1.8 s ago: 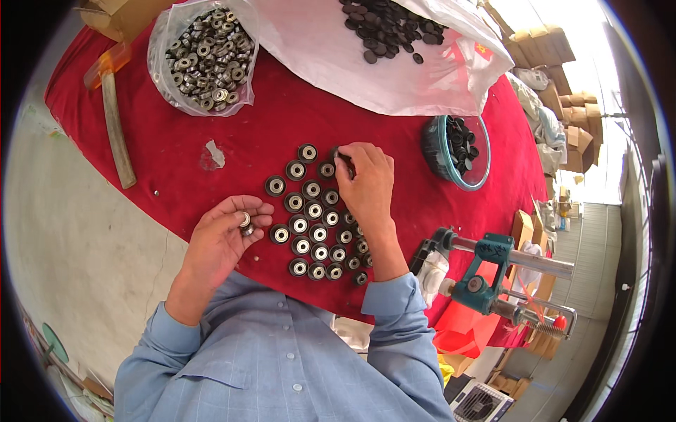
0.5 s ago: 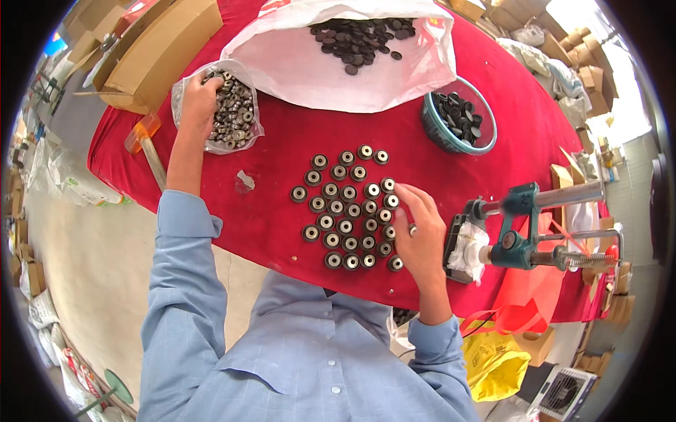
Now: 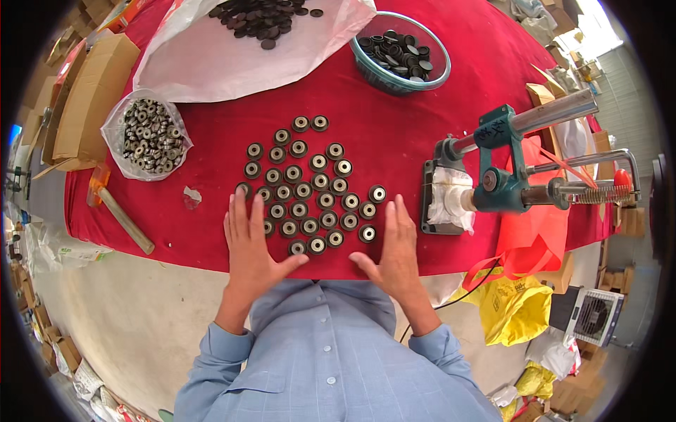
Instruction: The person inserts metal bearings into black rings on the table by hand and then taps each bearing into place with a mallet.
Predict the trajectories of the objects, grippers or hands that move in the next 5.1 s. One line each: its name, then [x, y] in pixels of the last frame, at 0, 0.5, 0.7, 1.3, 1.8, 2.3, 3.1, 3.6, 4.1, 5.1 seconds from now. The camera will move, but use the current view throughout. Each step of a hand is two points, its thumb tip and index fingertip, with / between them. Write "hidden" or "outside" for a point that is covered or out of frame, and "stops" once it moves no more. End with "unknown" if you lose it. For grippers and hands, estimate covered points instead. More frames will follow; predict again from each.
orange-headed mallet with wooden handle: [114, 207] [114, 207] [114, 207] [115, 198] [142, 235] [410, 163] stops
left hand: [304, 256]/[257, 195] [314, 239]/[263, 177] [269, 212]/[225, 170] [140, 210]/[116, 201] [193, 258]/[171, 238] [290, 231]/[253, 183] [308, 161]/[312, 126] [279, 169]/[274, 127] [276, 180]/[260, 142] [313, 258]/[281, 184]
right hand: [352, 254]/[393, 202] [318, 220]/[349, 162] [339, 162]/[361, 116] [368, 144]/[367, 125] [294, 238]/[286, 199] [404, 194]/[424, 155] [357, 193]/[370, 159] [357, 164]/[347, 137] [336, 135]/[318, 114] [332, 245]/[367, 190]

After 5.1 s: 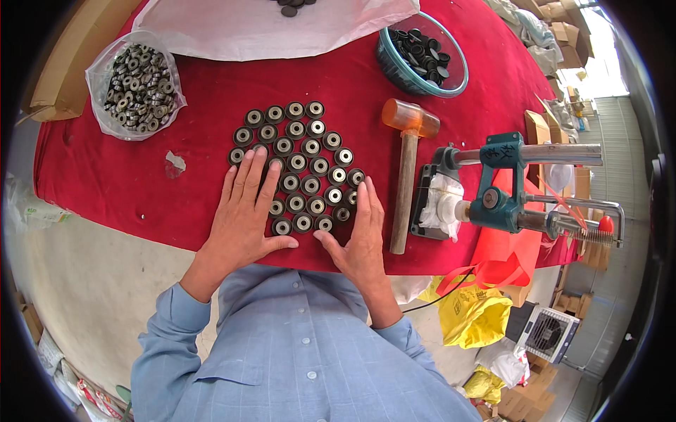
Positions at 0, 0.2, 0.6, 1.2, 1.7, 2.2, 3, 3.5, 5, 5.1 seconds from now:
orange-headed mallet with wooden handle: [408, 160] [408, 160] [408, 160] [408, 160] [408, 160] [413, 160] [367, 157] [348, 131] [369, 162] [370, 161]
left hand: [295, 245]/[275, 162] [298, 242]/[276, 161] [301, 237]/[276, 160] [302, 231]/[274, 160] [300, 227]/[271, 156] [270, 174]/[255, 114] [275, 214]/[253, 151] [280, 216]/[255, 152] [279, 217]/[255, 148] [279, 216]/[256, 147]
right hand: [317, 233]/[365, 182] [325, 234]/[369, 185] [326, 230]/[362, 190] [328, 223]/[369, 188] [355, 217]/[379, 187] [408, 170]/[427, 137] [373, 183]/[383, 141] [359, 159]/[356, 112] [371, 193]/[376, 153] [379, 193]/[385, 155]

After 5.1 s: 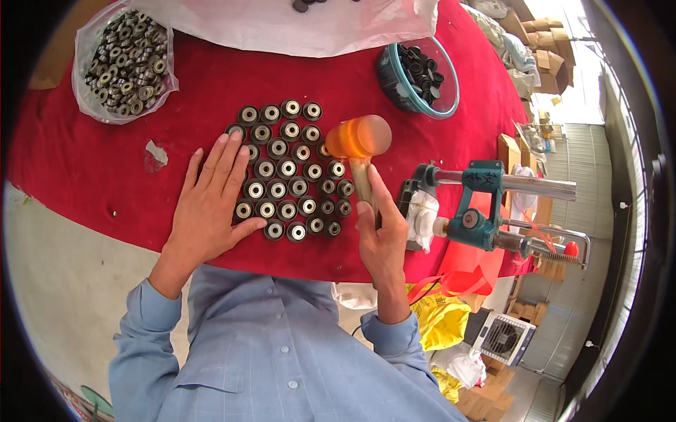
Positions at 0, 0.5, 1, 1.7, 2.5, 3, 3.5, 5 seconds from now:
orange-headed mallet with wooden handle: [360, 172] [366, 189] [371, 217] [374, 214] [373, 241] [359, 260] [359, 262] [355, 217]
right hand: [365, 205]/[376, 167] [367, 223]/[378, 188] [366, 246]/[382, 212] [372, 246]/[386, 213] [368, 267]/[380, 237] [357, 286]/[365, 261] [362, 292]/[370, 267] [360, 247]/[369, 215]

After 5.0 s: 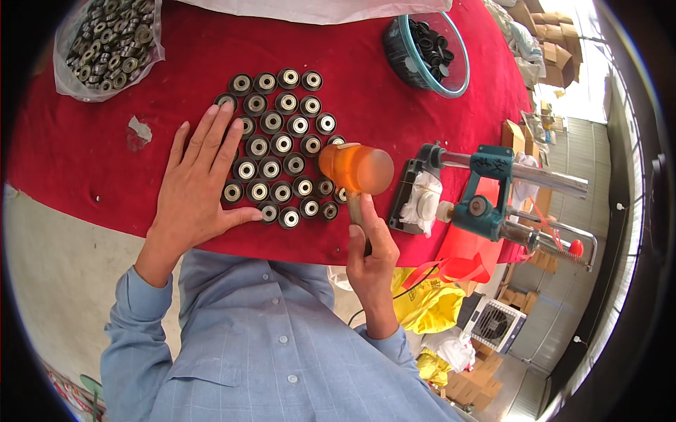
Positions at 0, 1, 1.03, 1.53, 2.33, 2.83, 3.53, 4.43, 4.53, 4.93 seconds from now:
orange-headed mallet with wooden handle: [356, 198] [335, 154] [335, 152] [321, 126] [363, 88] [305, 97] [324, 121] [359, 171] [361, 187] [366, 193]
right hand: [360, 231]/[370, 196] [343, 187]/[349, 148] [341, 186]/[347, 148] [327, 160]/[329, 117] [365, 117]/[381, 71] [317, 132]/[316, 87] [331, 161]/[337, 110] [360, 204]/[374, 162] [361, 222]/[373, 182] [364, 229]/[377, 188]

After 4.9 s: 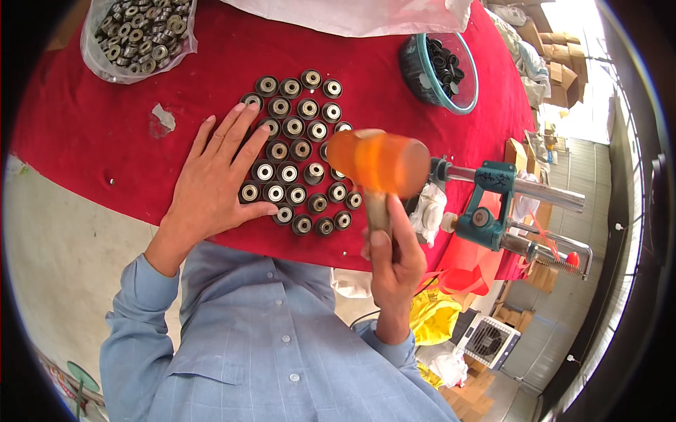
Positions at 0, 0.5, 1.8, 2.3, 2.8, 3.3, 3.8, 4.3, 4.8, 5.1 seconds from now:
orange-headed mallet with wooden handle: [376, 198] [350, 200] [349, 204] [339, 206] [348, 239] [357, 239] [342, 262] [330, 246] [322, 228] [353, 220]
left hand: [270, 209]/[265, 126] [267, 209]/[263, 126] [269, 209]/[264, 127] [267, 207]/[263, 125] [264, 209]/[261, 125] [296, 242]/[289, 165] [291, 231]/[286, 157] [266, 228]/[248, 167] [272, 228]/[244, 169] [273, 228]/[243, 172]
right hand: [372, 232]/[387, 194] [355, 238]/[363, 202] [354, 237]/[364, 202] [344, 238]/[352, 203] [354, 269]/[360, 240] [356, 271]/[370, 241] [347, 289]/[356, 259] [336, 277]/[342, 246] [331, 255]/[334, 228] [348, 253]/[358, 219]

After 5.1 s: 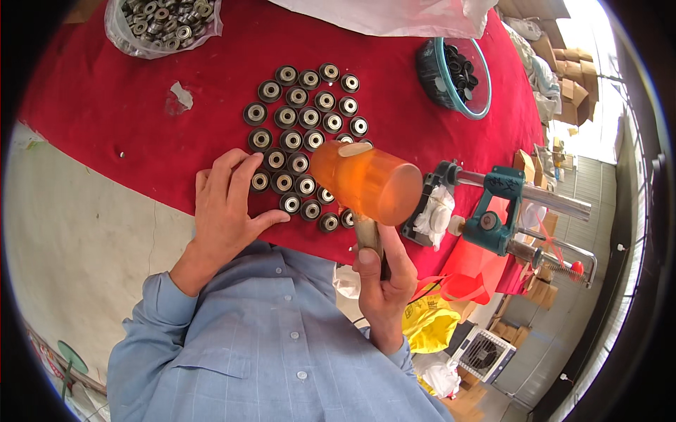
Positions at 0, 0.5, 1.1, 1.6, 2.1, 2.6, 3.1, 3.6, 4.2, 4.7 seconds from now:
orange-headed mallet with wooden handle: [364, 214] [361, 181] [324, 141] [341, 113] [329, 94] [314, 118] [341, 139] [332, 167] [323, 189] [344, 208]
right hand: [357, 247]/[370, 213] [358, 219]/[372, 182] [331, 175]/[337, 134] [344, 148]/[352, 109] [337, 130]/[339, 84] [324, 160]/[333, 105] [347, 175]/[360, 129] [337, 198]/[347, 157] [335, 223]/[343, 182] [348, 236]/[360, 199]

